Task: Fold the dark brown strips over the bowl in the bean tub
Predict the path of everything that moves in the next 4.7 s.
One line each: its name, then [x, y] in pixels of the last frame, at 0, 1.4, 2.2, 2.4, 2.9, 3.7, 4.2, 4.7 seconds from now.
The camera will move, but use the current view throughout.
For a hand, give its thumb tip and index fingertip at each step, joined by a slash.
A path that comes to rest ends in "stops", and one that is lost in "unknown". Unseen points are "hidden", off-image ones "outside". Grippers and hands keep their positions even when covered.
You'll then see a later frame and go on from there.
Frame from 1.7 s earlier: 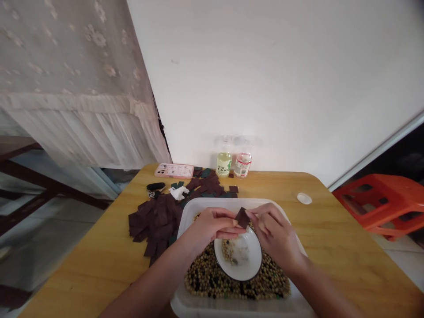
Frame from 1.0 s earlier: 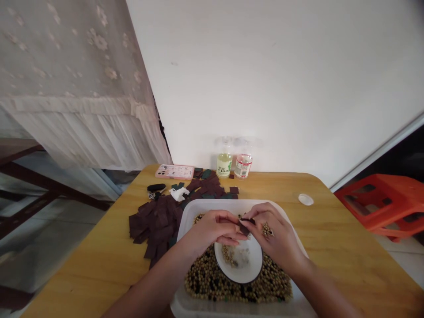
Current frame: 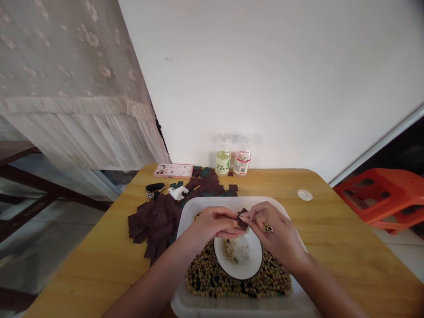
left hand: [242, 224]/[239, 220] [242, 220]/[241, 211] [242, 223]/[243, 219] [241, 222]/[243, 217] [240, 218]/[240, 215] [239, 217]/[238, 213] [240, 218]/[238, 214] [241, 223]/[239, 218]
right hand: [249, 219]/[260, 231] [254, 215]/[260, 228] [250, 222]/[254, 237] [251, 222]/[255, 237] [252, 224]/[253, 237] [251, 223]/[258, 240] [251, 224]/[257, 240] [251, 226]/[251, 238]

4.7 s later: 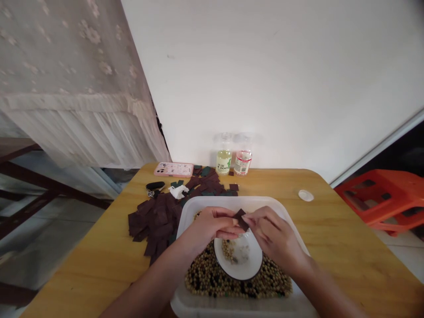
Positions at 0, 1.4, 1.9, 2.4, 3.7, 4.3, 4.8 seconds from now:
right hand: [252, 226]/[251, 238] [251, 225]/[251, 236] [253, 225]/[252, 236] [253, 223]/[259, 240] [248, 223]/[247, 225] stops

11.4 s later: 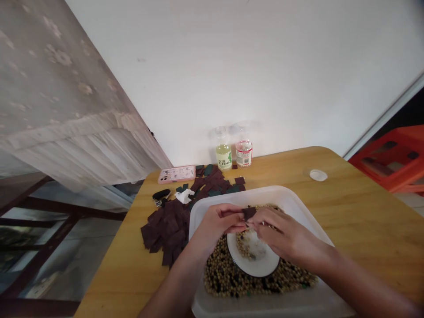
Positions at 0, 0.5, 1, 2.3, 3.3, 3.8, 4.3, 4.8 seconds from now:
dark brown strip: [249, 214] [241, 206] [234, 202] hidden hidden hidden hidden hidden
left hand: [247, 216]/[244, 211] [237, 206]/[234, 202] [227, 202]/[225, 198] [137, 246]/[142, 233] [205, 181]/[205, 175] [215, 174]/[214, 171] [207, 175]/[205, 173] [217, 194]/[218, 184]
right hand: [259, 221]/[257, 230] [272, 209]/[290, 215] [279, 228]/[288, 229] [283, 261]/[273, 243] [294, 242]/[281, 233] [300, 238]/[285, 223] [303, 237]/[288, 226] [278, 203]/[276, 192]

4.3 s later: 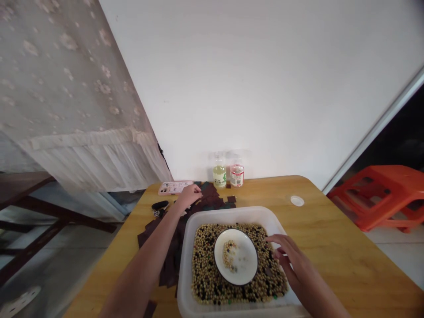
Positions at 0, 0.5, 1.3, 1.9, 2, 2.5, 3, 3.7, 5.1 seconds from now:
dark brown strip: hidden [212, 201] [234, 239] [233, 238] [233, 238] [233, 237] [233, 237] [233, 238] [235, 234]
left hand: [204, 191]/[203, 189] [213, 207]/[214, 199] [236, 238]/[243, 229] [238, 233]/[243, 233] [237, 232]/[243, 233] [238, 232]/[242, 233] [238, 231]/[240, 233] [238, 231]/[241, 232] [237, 230]/[239, 229]
right hand: [278, 250]/[267, 241] [257, 218]/[257, 210] [241, 230]/[235, 225] [242, 229]/[235, 224] [242, 229]/[235, 225] [242, 228]/[236, 225] [242, 228]/[237, 226] [242, 228]/[237, 226] [245, 226]/[239, 217]

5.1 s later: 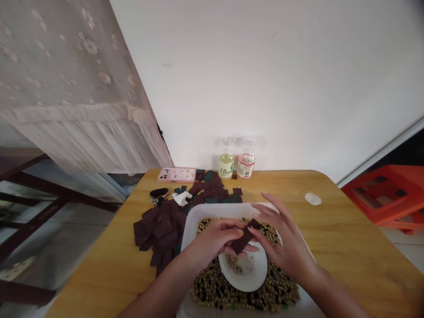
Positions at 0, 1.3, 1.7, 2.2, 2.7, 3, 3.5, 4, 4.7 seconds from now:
right hand: [257, 228]/[253, 218] [254, 230]/[260, 225] [255, 232]/[268, 236] [255, 233]/[266, 243] [257, 232]/[262, 239] [256, 234]/[265, 245] stops

